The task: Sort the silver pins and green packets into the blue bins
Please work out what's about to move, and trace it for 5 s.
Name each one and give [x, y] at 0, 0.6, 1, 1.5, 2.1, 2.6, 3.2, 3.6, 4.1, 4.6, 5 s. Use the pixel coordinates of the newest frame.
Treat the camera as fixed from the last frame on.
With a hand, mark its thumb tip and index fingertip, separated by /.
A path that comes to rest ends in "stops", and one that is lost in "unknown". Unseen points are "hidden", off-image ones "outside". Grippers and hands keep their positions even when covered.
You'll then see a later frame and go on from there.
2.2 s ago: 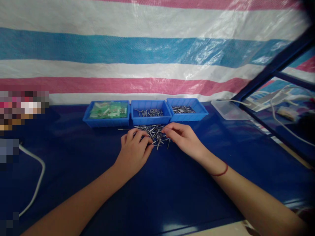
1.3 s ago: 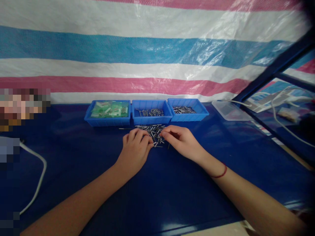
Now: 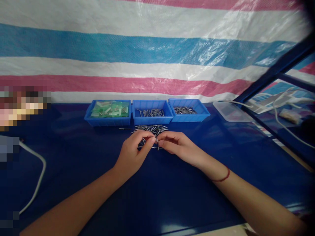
silver pin: hidden hidden hidden hidden hidden hidden [147, 135] [155, 142] [155, 140] [151, 140] [165, 117]
left hand: [153, 140]/[154, 140] [152, 140]/[154, 140] [156, 143]/[157, 143] [153, 144]/[155, 137] [150, 143]/[145, 128] [144, 139]/[140, 127] [144, 135]/[145, 136] [154, 143]/[154, 142] [157, 144]/[158, 143] [155, 142]/[153, 142] [153, 142]/[151, 131]
right hand: [158, 143]/[157, 146] [158, 142]/[160, 142] [163, 143]/[164, 145] [194, 108]/[187, 110] [166, 143]/[159, 133] [162, 144]/[158, 133] [158, 142]/[155, 137] [158, 144]/[154, 143] [161, 142]/[156, 141] [162, 141]/[157, 141] [171, 126]/[167, 128]

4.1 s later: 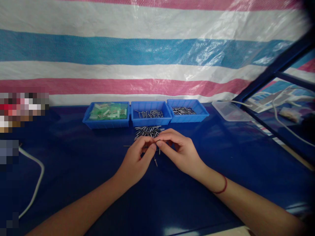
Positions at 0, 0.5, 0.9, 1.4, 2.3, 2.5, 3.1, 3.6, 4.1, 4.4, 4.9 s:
silver pin: [154, 142] [150, 142] [164, 119] hidden hidden hidden hidden hidden hidden hidden hidden
silver pin: [156, 161] [156, 161] [156, 161] [156, 161] [156, 161] [156, 161] [156, 161] [156, 161] [156, 161] [157, 158] [153, 142]
left hand: [156, 146]/[158, 145] [154, 144]/[152, 143] [152, 144]/[150, 133] [150, 156]/[157, 147] [146, 139]/[147, 141] [147, 139]/[148, 141] [153, 144]/[154, 142] [153, 144]/[152, 142] [149, 152]/[155, 150] [154, 151]/[154, 153] [153, 143]/[151, 138]
right hand: [159, 143]/[155, 143] [160, 143]/[156, 143] [169, 127]/[166, 130] [176, 120]/[175, 120] [161, 142]/[155, 141] [158, 141]/[157, 141] [161, 142]/[158, 142] [159, 144]/[153, 143] [186, 112]/[181, 113] [170, 125]/[165, 131] [155, 147]/[155, 152]

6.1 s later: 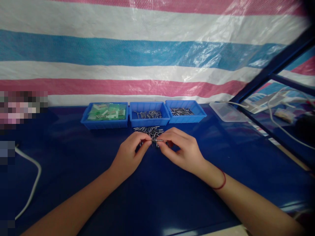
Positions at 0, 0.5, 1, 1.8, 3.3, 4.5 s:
silver pin: hidden hidden hidden hidden [153, 141] [166, 124]
left hand: [149, 143]/[151, 142] [147, 142]/[144, 132] [147, 152]/[135, 133] [142, 146]/[146, 143] [149, 144]/[149, 142] [150, 146]/[152, 140]
right hand: [161, 144]/[158, 144] [186, 112]/[181, 114] [170, 127]/[167, 126] [161, 141]/[156, 138] [155, 145]/[151, 146] [176, 120]/[173, 127]

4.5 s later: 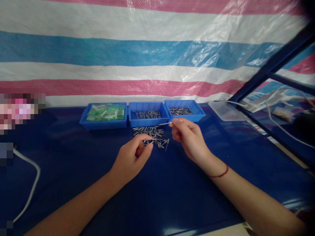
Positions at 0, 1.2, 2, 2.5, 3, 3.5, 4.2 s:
left hand: [149, 146]/[151, 140] [146, 141]/[149, 141] [152, 149]/[154, 147] [150, 146]/[152, 143] [147, 145]/[148, 133] [148, 148]/[148, 149] [151, 145]/[148, 142]
right hand: [175, 119]/[172, 127] [155, 144]/[154, 139] [157, 144]/[155, 143] [157, 142]/[154, 142] [181, 114]/[176, 114] [169, 125]/[165, 128] [154, 148]/[153, 149]

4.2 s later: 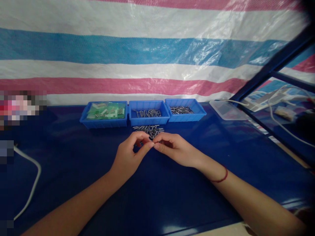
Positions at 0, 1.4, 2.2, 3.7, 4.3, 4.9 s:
silver pin: [153, 142] [164, 129] hidden hidden hidden hidden
silver pin: hidden hidden hidden [157, 141] [160, 133] hidden
left hand: [151, 144]/[148, 140] [150, 143]/[151, 140] [139, 143]/[138, 144] [152, 145]/[153, 143] [152, 147]/[154, 140] [142, 142]/[146, 135]
right hand: [154, 147]/[153, 148] [170, 123]/[172, 135] [176, 120]/[173, 123] [161, 144]/[161, 145] [163, 132]/[166, 142] [181, 115]/[178, 116]

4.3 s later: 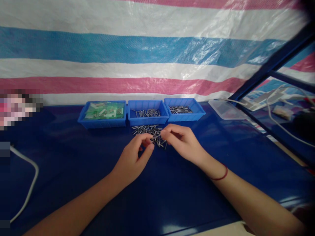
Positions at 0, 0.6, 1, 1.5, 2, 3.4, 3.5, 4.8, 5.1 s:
left hand: [151, 146]/[153, 140] [141, 141]/[145, 135] [142, 139]/[142, 139] [149, 143]/[149, 138] [147, 141]/[148, 139] [145, 144]/[139, 133] [144, 143]/[139, 136] [150, 143]/[153, 146] [150, 144]/[150, 143]
right hand: [162, 132]/[165, 142] [180, 114]/[177, 116] [169, 124]/[167, 125] [154, 143]/[152, 146] [154, 144]/[151, 147] [179, 116]/[174, 116] [175, 119]/[171, 119] [154, 142]/[155, 142] [154, 142]/[152, 141]

